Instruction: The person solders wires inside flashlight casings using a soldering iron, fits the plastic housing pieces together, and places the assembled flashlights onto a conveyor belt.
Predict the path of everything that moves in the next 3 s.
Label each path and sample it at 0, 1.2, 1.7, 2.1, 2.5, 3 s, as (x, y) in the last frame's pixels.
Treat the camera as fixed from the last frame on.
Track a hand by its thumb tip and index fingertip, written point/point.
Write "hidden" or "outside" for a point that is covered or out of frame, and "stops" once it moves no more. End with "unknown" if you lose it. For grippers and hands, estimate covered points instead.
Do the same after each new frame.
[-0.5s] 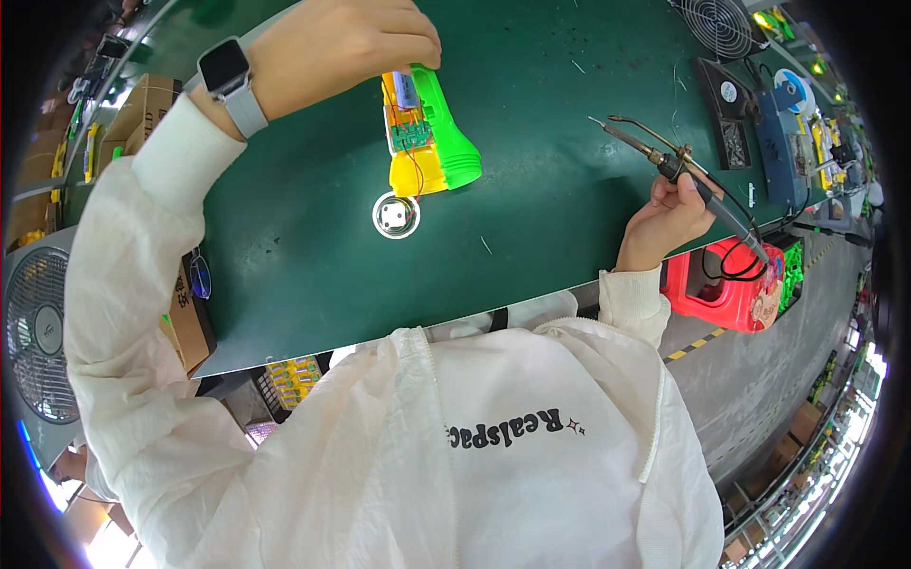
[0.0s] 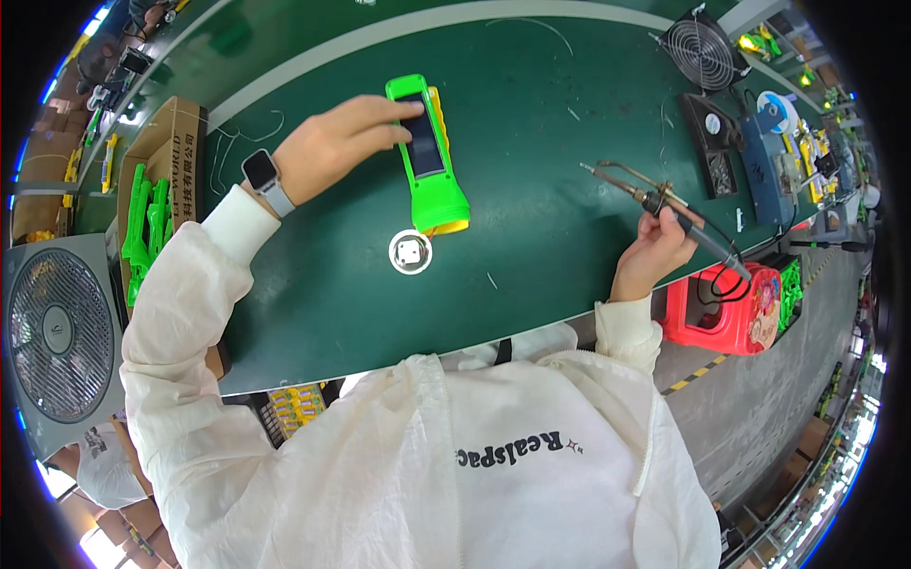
green and yellow flashlight: (428, 154) (441, 186) (428, 186) (488, 67) outside outside
soldering iron with solder feeder: (666, 212) (657, 212) (655, 213) (651, 218) (632, 224) (631, 228)
left hand: (383, 144)/(406, 128) (405, 158)/(451, 149) (399, 149)/(462, 156) (425, 73)/(483, 22) outside outside
right hand: (666, 207)/(672, 201) (653, 206)/(661, 206) (648, 206)/(658, 207) (649, 212)/(659, 215) (617, 219)/(634, 218) (621, 228)/(636, 227)

